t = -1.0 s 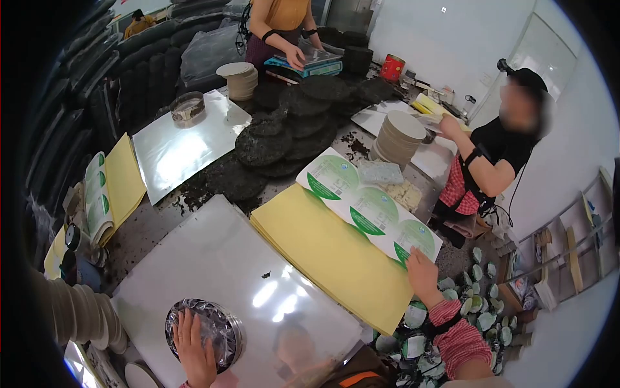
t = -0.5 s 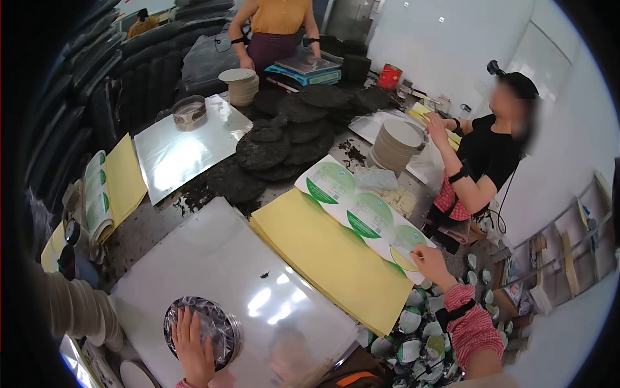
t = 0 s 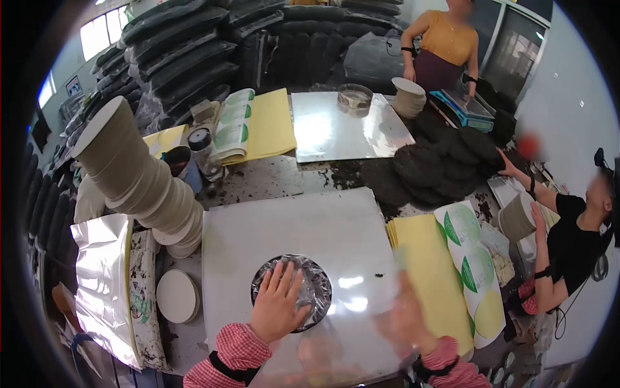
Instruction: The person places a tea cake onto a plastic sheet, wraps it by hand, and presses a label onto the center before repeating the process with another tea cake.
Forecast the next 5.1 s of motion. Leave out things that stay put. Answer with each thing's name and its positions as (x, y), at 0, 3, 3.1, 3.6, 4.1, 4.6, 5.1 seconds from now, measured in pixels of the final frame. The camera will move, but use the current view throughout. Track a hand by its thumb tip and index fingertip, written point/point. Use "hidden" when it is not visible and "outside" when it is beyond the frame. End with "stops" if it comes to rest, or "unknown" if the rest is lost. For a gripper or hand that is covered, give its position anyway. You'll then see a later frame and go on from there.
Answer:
dark round tea cake: (418, 166) (418, 166) (418, 166) (418, 166) (418, 166) (418, 166) (393, 171)
clear plastic wrapping sheet: hidden (298, 260) (298, 260) (299, 275) (299, 287) stops
round beige cardboard disc: (177, 296) (177, 296) (177, 296) (177, 296) (177, 294) (172, 290) (289, 287)

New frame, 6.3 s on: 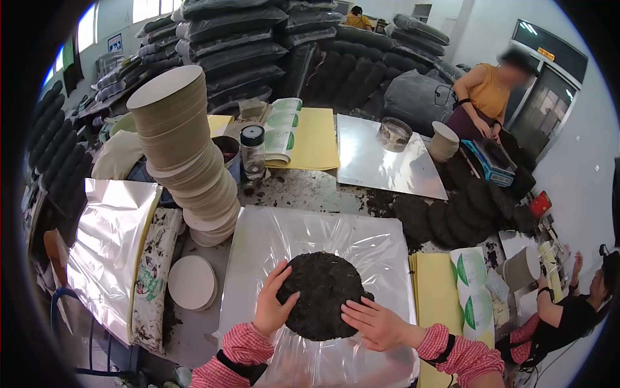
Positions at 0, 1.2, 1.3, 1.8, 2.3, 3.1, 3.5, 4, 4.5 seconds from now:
clear plastic wrapping sheet: (318, 301) (318, 301) (318, 301) (321, 302) (327, 302) (324, 284) (313, 290) (316, 297) (317, 297)
left hand: (297, 296)/(291, 268) (315, 316)/(311, 305) (310, 323)/(300, 315) (246, 320)/(241, 319) (322, 325)/(318, 300) (328, 302)/(324, 276) (321, 305)/(326, 277) (335, 319)/(326, 284) (330, 322)/(326, 284)
right hand: (357, 340)/(344, 318) (330, 307)/(329, 285) (333, 309)/(331, 293) (403, 333)/(401, 318) (347, 344)/(372, 295) (354, 245)/(348, 232) (323, 297)/(324, 290) (368, 282)/(368, 278) (464, 320)/(467, 317)

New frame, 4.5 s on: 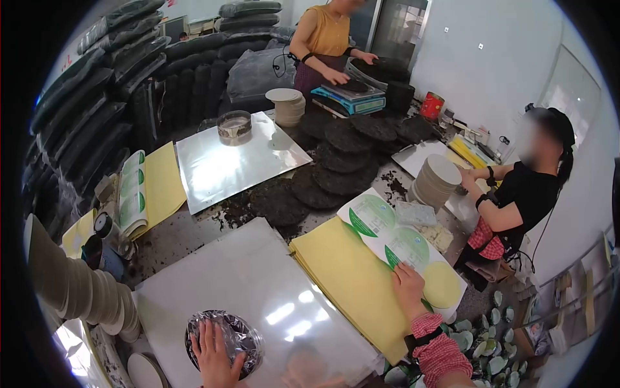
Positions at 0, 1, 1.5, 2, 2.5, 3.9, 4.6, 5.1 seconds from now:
round metal ring mold: (224, 345) (224, 345) (224, 345) (224, 345) (224, 345) outside hidden hidden
round green and white label: (407, 249) (407, 249) (410, 250) (301, 274) (210, 348) hidden hidden hidden
left hand: (242, 358)/(214, 327) (244, 356)/(213, 330) (245, 356)/(215, 328) (241, 352)/(220, 330) (241, 358)/(221, 336) outside unknown
right hand: (395, 272)/(397, 268) (474, 216)/(477, 211) (401, 268)/(419, 249) (332, 310)/(329, 291) (209, 352)/(206, 319) outside unknown

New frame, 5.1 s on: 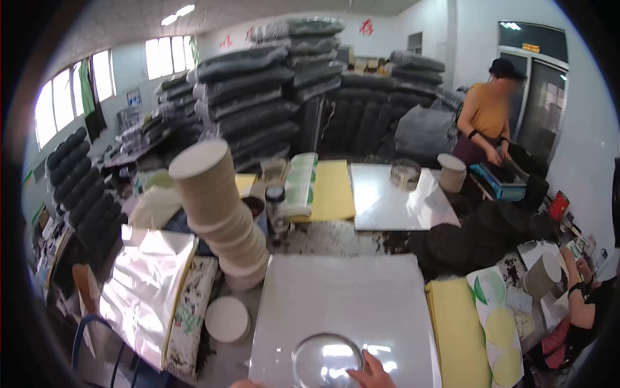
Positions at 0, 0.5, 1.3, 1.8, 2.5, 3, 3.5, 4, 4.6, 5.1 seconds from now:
round metal ring mold: hidden (335, 369) (344, 325) stops
dark round tea cake: (449, 244) (449, 244) (449, 244) (449, 244) (437, 246) (424, 254) (372, 283) (342, 323) (348, 325) (344, 321)
clear plastic wrapping sheet: (341, 320) (340, 338) (345, 324) stops
round beige cardboard disc: (227, 318) (227, 318) (227, 318) (228, 316) (230, 314) (356, 318) (346, 327) hidden hidden hidden

